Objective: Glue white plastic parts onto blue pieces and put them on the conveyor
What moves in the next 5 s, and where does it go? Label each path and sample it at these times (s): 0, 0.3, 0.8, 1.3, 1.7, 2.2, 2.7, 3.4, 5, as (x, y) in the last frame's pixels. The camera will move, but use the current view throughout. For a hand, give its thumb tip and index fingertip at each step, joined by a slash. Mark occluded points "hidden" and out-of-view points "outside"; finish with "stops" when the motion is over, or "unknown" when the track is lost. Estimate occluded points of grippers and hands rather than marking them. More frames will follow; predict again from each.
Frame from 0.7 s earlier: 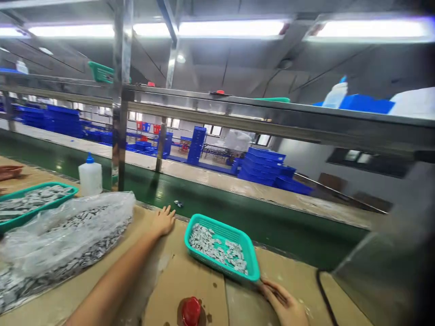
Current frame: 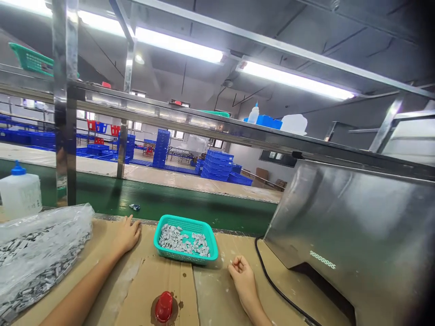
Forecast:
blue piece with white tip: hidden hidden (240, 214) (240, 214) (240, 214) (240, 214) (240, 214) (240, 214) outside
left hand: (140, 229)/(139, 222) (140, 229)/(139, 224) (139, 228)/(139, 224) (150, 212)/(153, 208) (195, 241)/(199, 245) (189, 238)/(190, 247) (188, 239)/(184, 248) (164, 219)/(160, 227) outside
right hand: (229, 262)/(236, 265) (210, 228)/(216, 239) (201, 226)/(203, 235) (198, 222)/(197, 228) (202, 234)/(199, 243) (193, 236)/(195, 239) (184, 237)/(189, 240) (182, 216)/(183, 225) outside

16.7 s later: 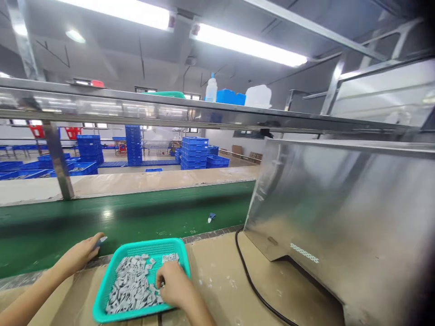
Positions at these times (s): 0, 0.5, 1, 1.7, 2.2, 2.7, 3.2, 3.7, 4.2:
blue piece with white tip: (100, 242) (68, 242) stops
blue piece with white tip: (211, 217) (207, 221) (181, 254) outside outside outside outside outside outside
left hand: (94, 247)/(102, 240) (200, 228)/(202, 216) (198, 213)/(196, 209) outside outside outside outside outside outside

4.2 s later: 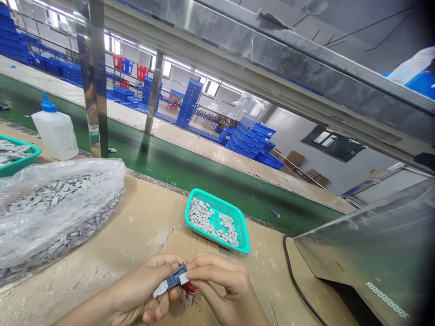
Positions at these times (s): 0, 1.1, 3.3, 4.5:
blue piece with white tip: (172, 281) (157, 197) (129, 163) (129, 163)
blue piece with white tip: (275, 214) (275, 214) hidden (174, 318)
left hand: (184, 258)/(189, 274) (179, 199)/(175, 201) unknown
right hand: (197, 276)/(184, 277) (232, 227)/(227, 223) unknown

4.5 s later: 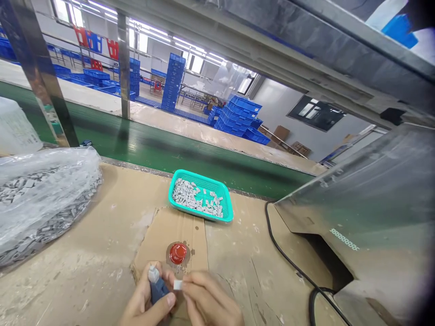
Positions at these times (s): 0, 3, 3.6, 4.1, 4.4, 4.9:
blue piece with white tip: (158, 286) (167, 140) (149, 137) stops
left hand: (173, 289)/(160, 276) (162, 157)/(156, 145) (155, 157)/(151, 150) (154, 159)/(151, 152) (156, 160)/(152, 153) (160, 161)/(158, 155)

